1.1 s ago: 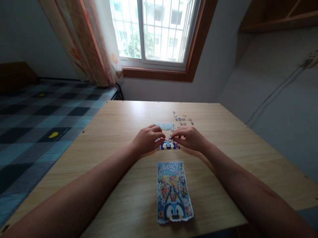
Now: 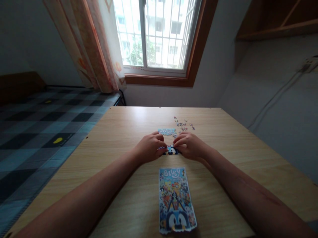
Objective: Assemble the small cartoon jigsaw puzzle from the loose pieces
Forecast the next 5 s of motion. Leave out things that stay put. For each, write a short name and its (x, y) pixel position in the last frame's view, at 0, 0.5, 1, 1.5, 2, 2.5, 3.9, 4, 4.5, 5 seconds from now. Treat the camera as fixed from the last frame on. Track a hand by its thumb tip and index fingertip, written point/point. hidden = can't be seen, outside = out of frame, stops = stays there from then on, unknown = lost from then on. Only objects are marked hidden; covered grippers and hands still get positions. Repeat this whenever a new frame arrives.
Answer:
left hand: (168, 150)/(166, 151) (161, 136)/(162, 135) (160, 139)/(157, 129) (167, 145)/(162, 131) (162, 138)/(157, 130) (141, 128)/(134, 123) (134, 118)/(126, 115) (134, 117)/(126, 114) (133, 114)/(125, 111) (133, 113)/(125, 110)
right hand: (177, 146)/(174, 151) (183, 138)/(177, 141) (181, 143)/(174, 147) (179, 144)/(174, 148) (184, 135)/(177, 135) (203, 129)/(204, 119) (196, 130)/(194, 121) (197, 128)/(195, 120) (196, 120)/(193, 117) (195, 116)/(194, 114)

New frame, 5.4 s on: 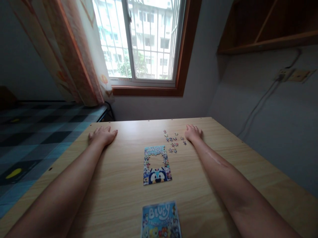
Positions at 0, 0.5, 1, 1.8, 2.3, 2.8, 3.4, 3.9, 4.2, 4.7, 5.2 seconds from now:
left hand: (117, 129)/(109, 127) (111, 130)/(106, 129) (111, 131)/(106, 129) (114, 131)/(108, 130) (113, 131)/(108, 131) (111, 132)/(107, 131) (110, 131)/(107, 132) (111, 132)/(107, 131) (110, 133)/(109, 131) stops
right hand: (187, 128)/(187, 125) (188, 129)/(186, 126) (188, 129)/(187, 127) (189, 129)/(188, 126) (190, 129)/(189, 126) (188, 129)/(188, 126) (188, 129)/(188, 126) (188, 129)/(187, 127) (188, 129)/(186, 127) (175, 135)/(174, 134) (177, 140)/(175, 140)

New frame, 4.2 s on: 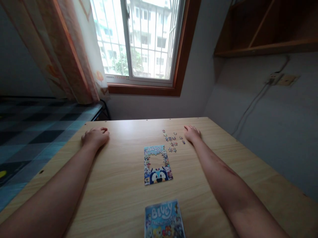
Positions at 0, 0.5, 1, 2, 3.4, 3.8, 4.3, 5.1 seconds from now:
small multicolored jigsaw piece: (174, 139) (174, 139) (175, 140) (178, 138) (159, 166) stops
right hand: (186, 129)/(184, 127) (174, 134)/(173, 134) (176, 139)/(174, 139) (179, 141)/(180, 140) (161, 169)/(160, 163) (162, 168)/(158, 167) (161, 169)/(160, 170) (181, 124)/(182, 128)

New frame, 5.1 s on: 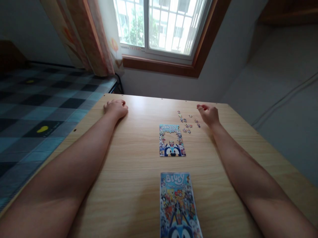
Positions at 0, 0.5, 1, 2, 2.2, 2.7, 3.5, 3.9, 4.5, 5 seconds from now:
small dark blue jigsaw piece: (199, 126) (199, 126) (199, 126) (198, 127) (200, 129) (200, 129) (198, 127) (180, 134) (165, 143) (167, 143)
left hand: (127, 107)/(124, 103) (128, 106)/(126, 104) (126, 105)/(121, 103) (133, 123)/(129, 118) (134, 124)/(131, 119) (135, 124)/(132, 120) (134, 124)/(132, 119) (134, 124)/(132, 119) (141, 126)/(143, 122) (158, 140)/(163, 141)
right hand: (197, 105)/(197, 110) (202, 114)/(200, 113) (203, 121)/(200, 118) (197, 128)/(197, 127) (199, 128)/(199, 127) (199, 130)/(199, 129) (197, 129)/(195, 128) (180, 133)/(177, 133) (165, 140)/(163, 141) (170, 138)/(169, 139)

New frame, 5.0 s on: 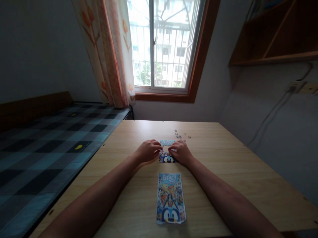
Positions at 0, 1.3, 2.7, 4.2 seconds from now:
left hand: (159, 151)/(163, 152) (161, 153)/(165, 156) (157, 149)/(155, 140) (157, 146)/(157, 142)
right hand: (169, 150)/(168, 150) (167, 154)/(165, 156) (192, 141)/(191, 134) (178, 138)/(178, 138)

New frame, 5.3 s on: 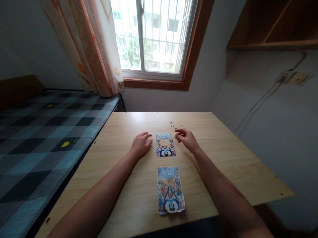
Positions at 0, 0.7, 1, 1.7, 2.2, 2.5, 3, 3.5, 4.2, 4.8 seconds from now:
small colorful jigsaw piece: (176, 135) (170, 144) (168, 145) (168, 146) (168, 147) hidden hidden hidden hidden hidden
left hand: (152, 140)/(152, 136) (155, 137)/(152, 131) (163, 145)/(160, 134) (163, 146)/(160, 136) (163, 146)/(161, 136) (163, 145)/(161, 136) (162, 144)/(160, 135) (164, 144)/(161, 135) (163, 144)/(159, 136) (160, 137)/(158, 132)
right hand: (175, 136)/(174, 132) (171, 144)/(169, 144) (170, 145)/(168, 144) (170, 146)/(167, 143) (169, 145)/(167, 139) (170, 144)/(170, 135) (172, 145)/(172, 135) (172, 144)/(173, 135) (178, 137)/(180, 129) (180, 139)/(179, 134)

